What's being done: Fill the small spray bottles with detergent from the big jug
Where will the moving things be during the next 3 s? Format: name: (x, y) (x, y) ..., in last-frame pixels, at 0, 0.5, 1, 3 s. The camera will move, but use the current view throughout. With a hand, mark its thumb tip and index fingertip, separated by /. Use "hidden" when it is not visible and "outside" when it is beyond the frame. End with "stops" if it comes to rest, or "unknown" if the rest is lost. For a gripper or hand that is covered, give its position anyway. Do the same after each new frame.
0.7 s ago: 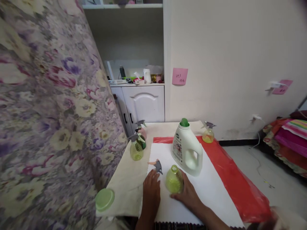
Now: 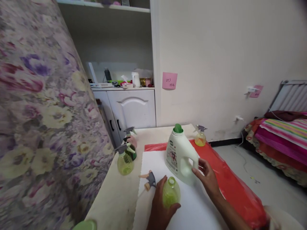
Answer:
pale green detergent jug: (181, 156) (180, 156) (186, 147) (233, 196)
translucent yellow-green spray bottle body: (171, 193) (172, 194) (173, 193) (167, 200)
left hand: (174, 205)/(166, 178) (174, 209)/(166, 180) (175, 209)/(166, 179) (176, 188)/(175, 174)
right hand: (194, 167)/(196, 160) (184, 156)/(189, 159) (190, 145)/(196, 149) (229, 198)/(212, 174)

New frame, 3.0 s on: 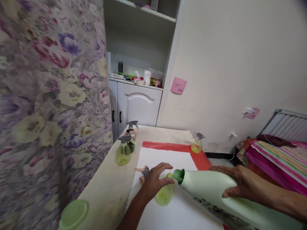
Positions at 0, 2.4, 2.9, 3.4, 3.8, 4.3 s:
pale green detergent jug: (225, 197) hidden (233, 199) stops
left hand: (175, 182)/(175, 170) (175, 181)/(176, 177) stops

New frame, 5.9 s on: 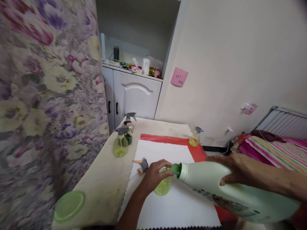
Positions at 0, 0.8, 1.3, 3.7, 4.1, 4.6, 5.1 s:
pale green detergent jug: (232, 191) (232, 191) (232, 191) (233, 192) (232, 193) (228, 200) (222, 190)
right hand: (222, 182)/(211, 169) (221, 183)/(211, 170) (224, 182)/(212, 171) (223, 182)/(211, 169) (221, 185)/(211, 172) (220, 191)/(206, 170) (221, 178)/(210, 158)

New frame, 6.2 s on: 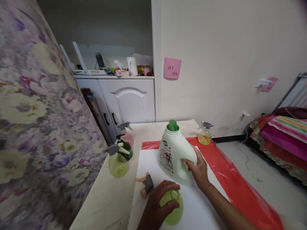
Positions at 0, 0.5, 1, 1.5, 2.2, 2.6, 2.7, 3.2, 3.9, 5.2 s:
translucent yellow-green spray bottle body: (172, 207) (172, 207) (173, 206) (173, 205) (189, 216) (189, 217) (188, 217) (189, 219) (194, 223) (195, 225)
grey trigger spray head: (147, 183) (147, 183) (150, 185) (149, 182) (119, 181) (141, 195) (150, 190) (179, 185) (189, 192) (190, 192)
left hand: (178, 204)/(180, 190) (177, 205)/(176, 186) (147, 194)/(149, 186) (144, 194)/(148, 185) (127, 201)/(123, 186) (166, 218)/(152, 192) (174, 212)/(161, 192) (199, 211)/(184, 191) (194, 210)/(193, 197) (197, 212)/(194, 201)
right hand: (185, 158)/(190, 145) (190, 211)/(193, 181) (173, 229)/(177, 188) (170, 225)/(174, 188) outside/(189, 198) outside/(189, 197) outside/(189, 197) outside/(190, 198) outside/(190, 198) outside/(190, 199)

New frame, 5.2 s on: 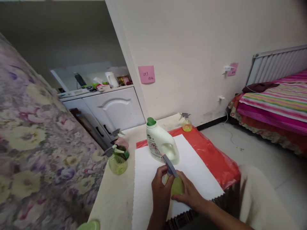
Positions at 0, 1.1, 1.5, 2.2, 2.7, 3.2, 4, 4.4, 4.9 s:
translucent yellow-green spray bottle body: (176, 186) (172, 187) (171, 195) (170, 200) (175, 197) (172, 192) (171, 190) (173, 194) (170, 190)
grey trigger spray head: (170, 166) (161, 164) (156, 168) (153, 169) (149, 170) (145, 168) stops
left hand: (172, 175)/(170, 169) (164, 173)/(165, 167) (160, 178)/(162, 171) (159, 178)/(159, 173) (156, 177)/(157, 172) (150, 176)/(150, 164) (149, 177)/(152, 168) (151, 178)/(154, 170) (150, 177)/(149, 164)
right hand: (172, 197)/(172, 171) (171, 203)/(168, 174) (171, 212)/(166, 179) (173, 216)/(167, 185) (178, 181)/(170, 186) (182, 182)/(170, 187) (178, 178)/(167, 188) (174, 178)/(166, 199) (177, 179)/(166, 191)

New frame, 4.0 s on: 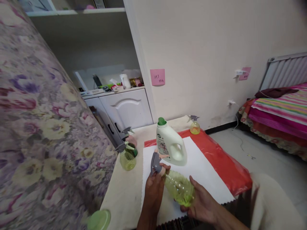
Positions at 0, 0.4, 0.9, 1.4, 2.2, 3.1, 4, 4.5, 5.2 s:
grey trigger spray head: (156, 164) (158, 165) (157, 164) (157, 164) (157, 165) (163, 169) (160, 168) (166, 169) (163, 169)
left hand: (160, 172)/(162, 164) (162, 173)/(165, 166) (161, 172)/(160, 160) (163, 172)/(163, 164) (163, 173)/(162, 163) (169, 178)/(171, 173) (168, 175)/(168, 171) (172, 177)/(173, 173) (170, 175)/(171, 172)
right hand: (187, 177)/(175, 186) (183, 177)/(175, 195) (186, 178)/(175, 188) (185, 176)/(175, 182) (186, 180)/(176, 185) unknown

